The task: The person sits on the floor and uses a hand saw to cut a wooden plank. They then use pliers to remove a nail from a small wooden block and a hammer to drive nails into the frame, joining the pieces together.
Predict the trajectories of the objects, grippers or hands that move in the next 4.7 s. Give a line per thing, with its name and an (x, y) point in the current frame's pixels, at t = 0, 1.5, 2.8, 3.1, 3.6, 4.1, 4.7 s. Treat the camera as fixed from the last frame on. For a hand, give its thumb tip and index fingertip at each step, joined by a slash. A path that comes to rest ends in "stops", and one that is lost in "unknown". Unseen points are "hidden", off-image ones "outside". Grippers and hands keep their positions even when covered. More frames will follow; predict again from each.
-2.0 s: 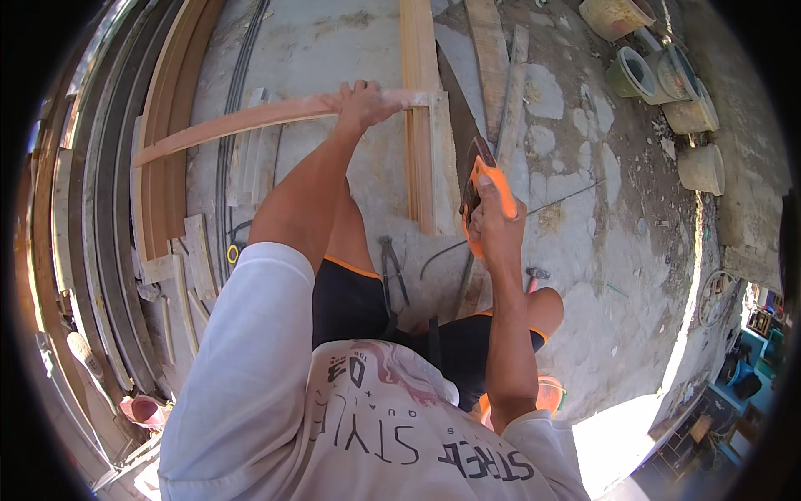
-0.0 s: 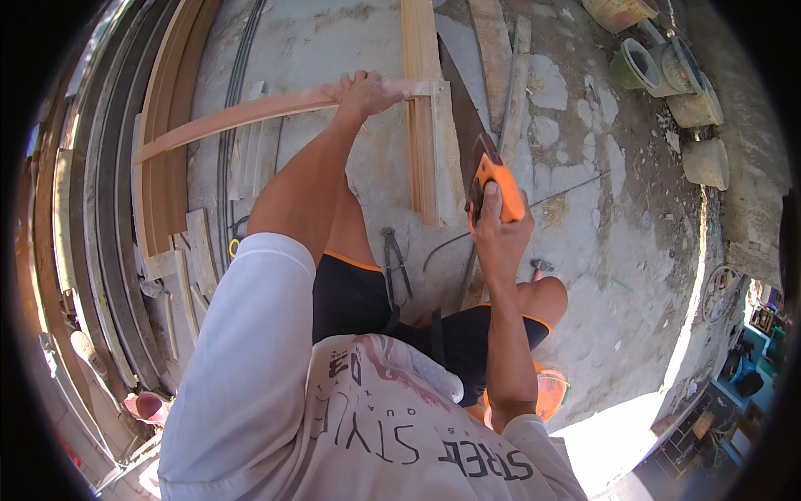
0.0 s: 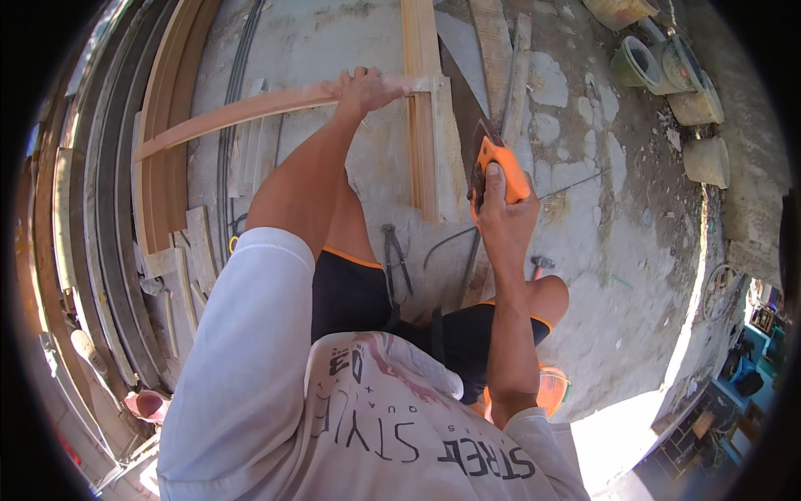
hand saw with orange handle: (476, 135) (475, 190) (466, 133) (473, 145) (476, 138) (477, 151) (476, 150)
right hand: (487, 168)/(488, 176) (481, 256)/(484, 257) (476, 180)/(474, 184) (491, 189)/(476, 209) (496, 178)/(482, 206) (504, 196)/(487, 223) (495, 201)/(483, 230)

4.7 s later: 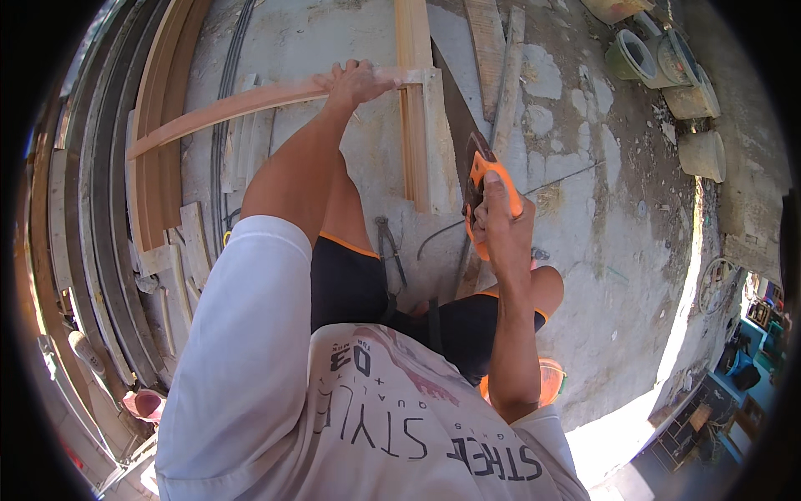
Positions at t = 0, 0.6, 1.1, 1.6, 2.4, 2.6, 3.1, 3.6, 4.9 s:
hand saw with orange handle: (468, 140) (466, 171) (464, 156) (462, 148) (469, 250) (464, 164) (466, 175) (467, 220) (477, 230)
right hand: (488, 191)/(475, 220) (486, 222)/(474, 247) (480, 218)/(466, 240) (479, 206)/(465, 226) (485, 342)/(471, 345) (482, 225)/(465, 241) (481, 241)/(465, 255) (483, 301)/(469, 311) (499, 307)/(479, 311)

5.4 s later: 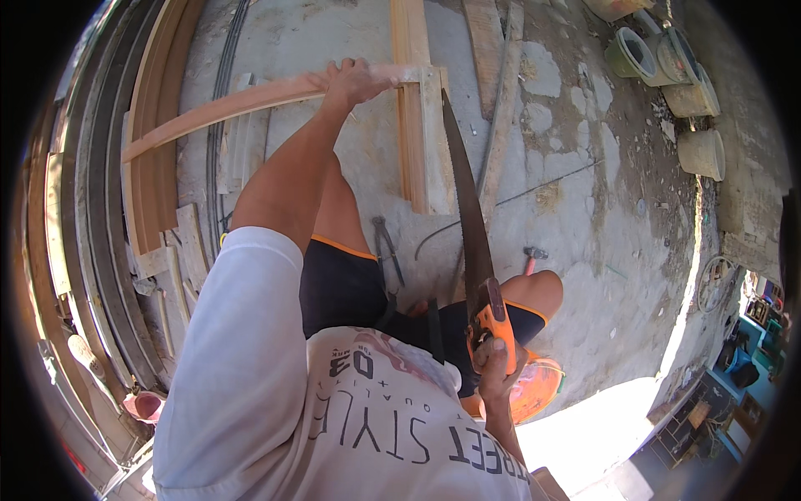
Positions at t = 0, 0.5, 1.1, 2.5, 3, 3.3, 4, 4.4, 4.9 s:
hand saw with orange handle: (477, 253) (478, 263) (475, 262) (467, 233) (458, 159) (464, 213) (473, 266) (456, 143) (459, 143)
right hand: (501, 338)/(482, 348) (497, 349)/(480, 336) (492, 337)/(476, 328) (484, 308)/(468, 315) (475, 207)/(468, 235) (478, 284)/(467, 300) (491, 353)/(475, 354) (469, 192)/(461, 212) (469, 201)/(466, 200)

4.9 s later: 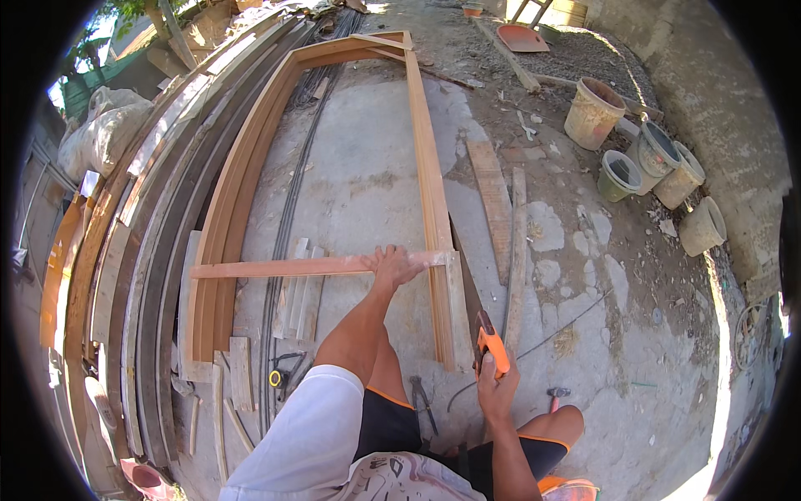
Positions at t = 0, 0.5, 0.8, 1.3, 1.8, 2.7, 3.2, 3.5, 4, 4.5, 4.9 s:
hand saw with orange handle: (477, 313) (496, 398) (477, 309) (481, 322) (486, 346) (497, 412) (491, 408) (482, 337) (482, 344) (485, 347) (477, 343)
right hand: (487, 357)/(486, 357) (512, 466)/(514, 462) (492, 341)/(491, 345) (494, 358)/(493, 362) (495, 391)/(500, 389) (507, 473)/(511, 459) (498, 470)/(501, 461) (485, 393)/(485, 391) (483, 397)/(484, 395) (490, 400)/(486, 399) (484, 395)/(483, 394)

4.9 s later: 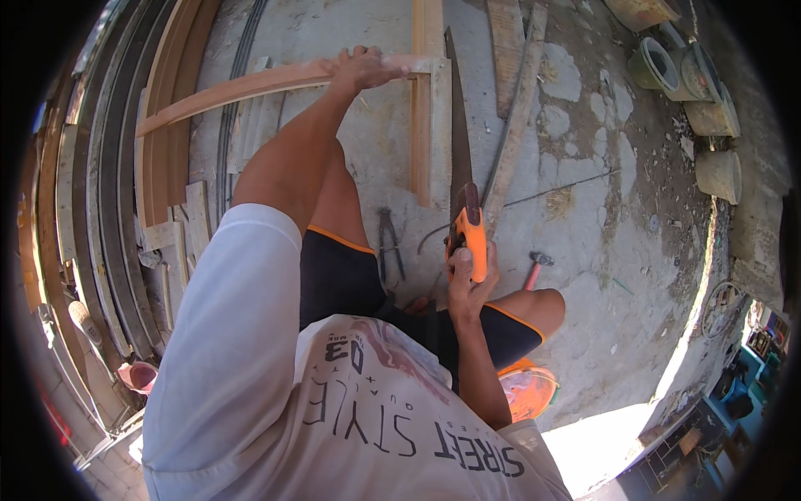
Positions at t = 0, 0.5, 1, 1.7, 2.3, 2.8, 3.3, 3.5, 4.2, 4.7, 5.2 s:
hand saw with orange handle: (462, 178) (462, 182) (473, 233) (467, 199) (467, 207) (465, 184) (465, 189) (467, 291) (468, 262) (465, 276) (466, 291)
right hand: (462, 249)/(461, 245) (447, 242)/(454, 241) (479, 308)/(473, 304) (481, 276)/(472, 278) (480, 277)/(469, 281) (479, 256)/(466, 266) (473, 266)/(462, 273) (467, 370)/(463, 354) (472, 335)/(461, 327) (468, 356)/(460, 341) (470, 371)/(463, 348)

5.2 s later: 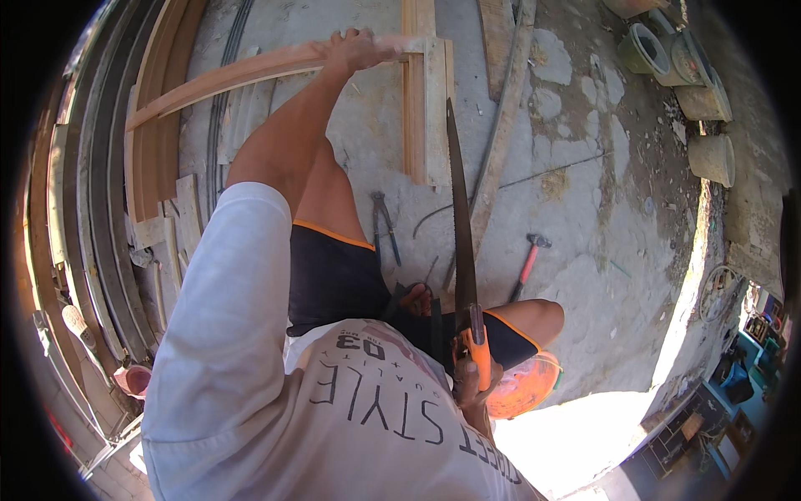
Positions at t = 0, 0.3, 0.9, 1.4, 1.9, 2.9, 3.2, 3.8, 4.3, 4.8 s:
hand saw with orange handle: (466, 268) (457, 213) (462, 246) (460, 234) (459, 229) (461, 209) (465, 264) (469, 228) (468, 255) (464, 274)
left hand: (399, 55)/(368, 36) (391, 54)/(363, 36) (395, 54)/(365, 36) (394, 54)/(365, 35) (393, 55)/(364, 36) (379, 47)/(350, 31) (396, 54)/(361, 36) (398, 54)/(367, 33) stops
right hand: (474, 351)/(465, 328) (466, 297)/(455, 301) (468, 328)/(458, 321) (463, 319)/(456, 317) (466, 314)/(457, 306) (454, 282)/(451, 289) (469, 341)/(463, 331) (471, 298)/(463, 303) (471, 329)/(463, 327) (471, 356)/(461, 352)

